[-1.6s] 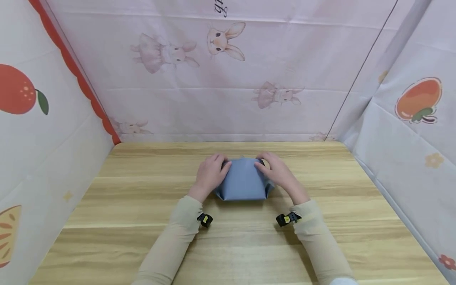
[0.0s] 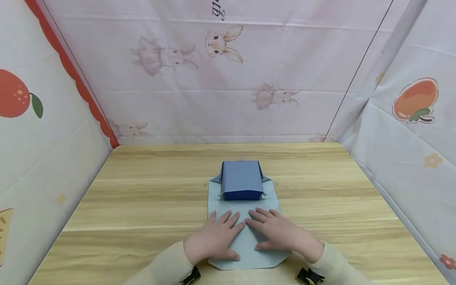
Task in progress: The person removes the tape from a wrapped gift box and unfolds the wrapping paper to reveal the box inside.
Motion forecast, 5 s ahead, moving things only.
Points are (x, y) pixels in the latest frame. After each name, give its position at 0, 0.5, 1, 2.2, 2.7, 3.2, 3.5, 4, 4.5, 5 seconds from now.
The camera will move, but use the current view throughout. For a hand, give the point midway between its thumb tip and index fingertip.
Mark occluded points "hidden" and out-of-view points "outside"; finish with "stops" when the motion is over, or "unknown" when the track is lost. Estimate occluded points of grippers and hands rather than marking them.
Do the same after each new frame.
left hand: (240, 240) (215, 235) (211, 230) (220, 195) (220, 190) (219, 168) (220, 155) (217, 153) (217, 163) (221, 161)
right hand: (247, 234) (269, 228) (271, 226) (260, 196) (258, 186) (258, 162) (256, 152) (258, 152) (254, 162) (250, 161)

